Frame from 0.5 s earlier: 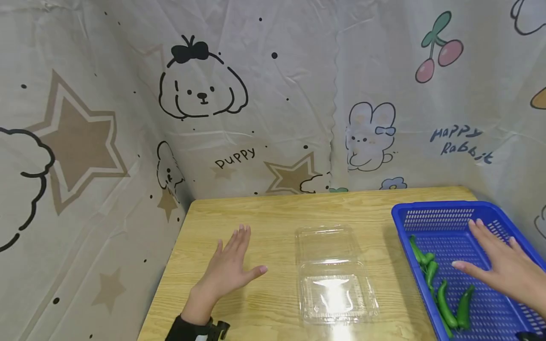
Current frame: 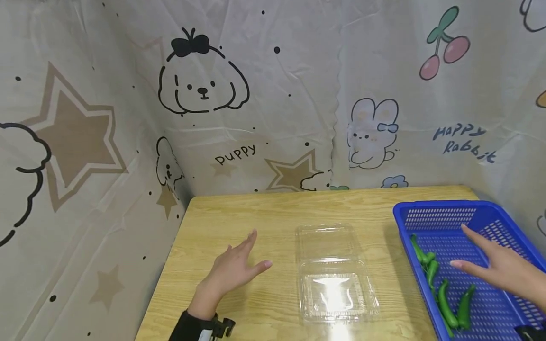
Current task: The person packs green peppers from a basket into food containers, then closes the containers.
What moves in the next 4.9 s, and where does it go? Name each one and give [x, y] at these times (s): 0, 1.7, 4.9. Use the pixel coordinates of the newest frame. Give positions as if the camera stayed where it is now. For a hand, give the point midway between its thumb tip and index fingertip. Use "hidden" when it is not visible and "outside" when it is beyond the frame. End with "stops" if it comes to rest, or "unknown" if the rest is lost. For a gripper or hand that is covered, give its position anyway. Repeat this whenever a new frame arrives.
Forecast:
left hand: [258, 243] [285, 254] [303, 248]
right hand: [445, 239] [417, 245] unknown

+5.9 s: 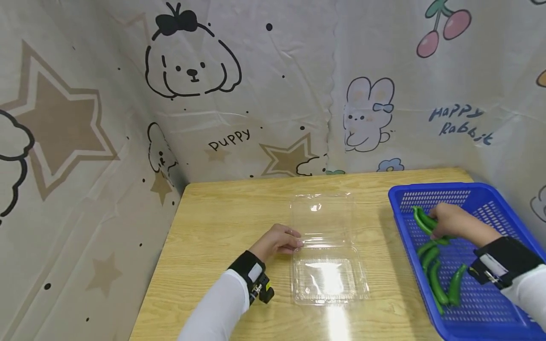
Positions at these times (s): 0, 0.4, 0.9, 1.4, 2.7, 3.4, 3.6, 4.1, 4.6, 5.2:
pair of green peppers: [426, 223] [410, 224] [376, 235] [345, 253] [321, 280] stops
right hand: [420, 231] [405, 233] [377, 243] [347, 259] [324, 280] [322, 271] [320, 268] [322, 262] [332, 260] [350, 247]

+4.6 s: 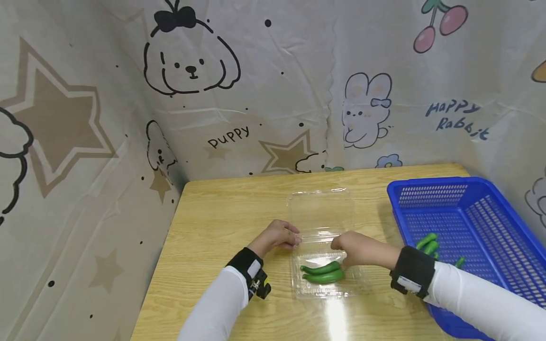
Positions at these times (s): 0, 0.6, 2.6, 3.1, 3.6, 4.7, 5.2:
right hand: [332, 256] [350, 242] [411, 227] [415, 233] [416, 234] [408, 236] unknown

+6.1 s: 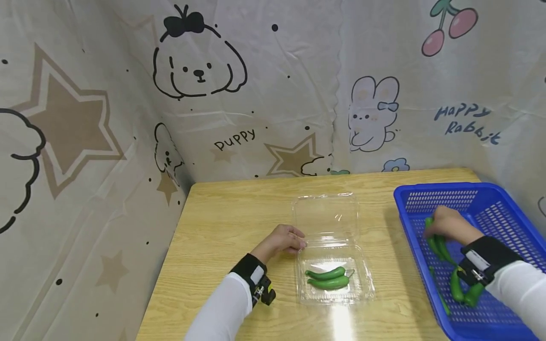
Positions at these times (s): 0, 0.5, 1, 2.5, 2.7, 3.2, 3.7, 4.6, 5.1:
pair of green peppers: [438, 244] [431, 240] [405, 238] [315, 270] [314, 270] [313, 268] [324, 264] stops
right hand: [418, 234] [407, 230] [381, 230] [318, 271] [317, 270] [313, 266] [314, 265] [343, 240] [376, 230]

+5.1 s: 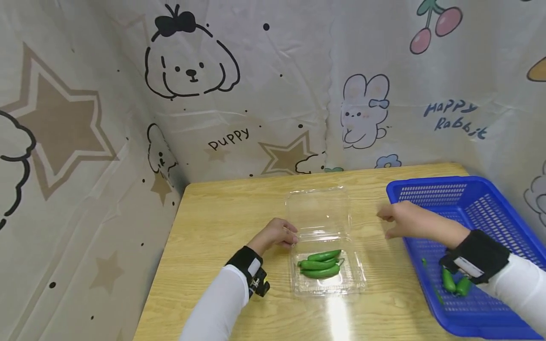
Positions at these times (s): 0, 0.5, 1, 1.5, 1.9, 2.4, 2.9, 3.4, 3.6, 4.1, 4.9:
pair of green peppers: [456, 282] [456, 282] [456, 282] [456, 282] [456, 283] [450, 279] [441, 270] [443, 264] [443, 259] [439, 239] [383, 238]
right hand: [370, 225] [394, 230] [420, 252] [440, 273] [440, 277] [428, 269] [423, 261] [431, 259] [433, 255] [423, 238] [375, 234]

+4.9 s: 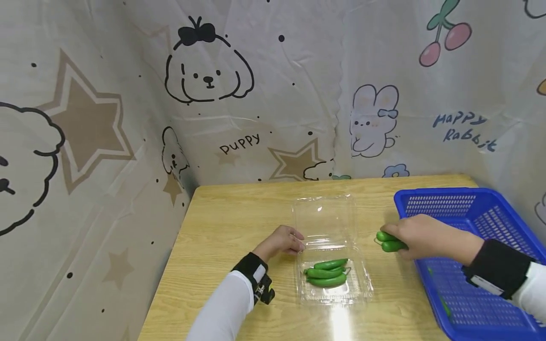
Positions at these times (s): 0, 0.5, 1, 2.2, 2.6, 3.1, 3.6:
pair of green peppers: [392, 242] [348, 256] [323, 276] [330, 288] stops
right hand: [383, 240] [343, 252] [324, 271] [319, 274] [340, 255] [362, 246] [390, 243]

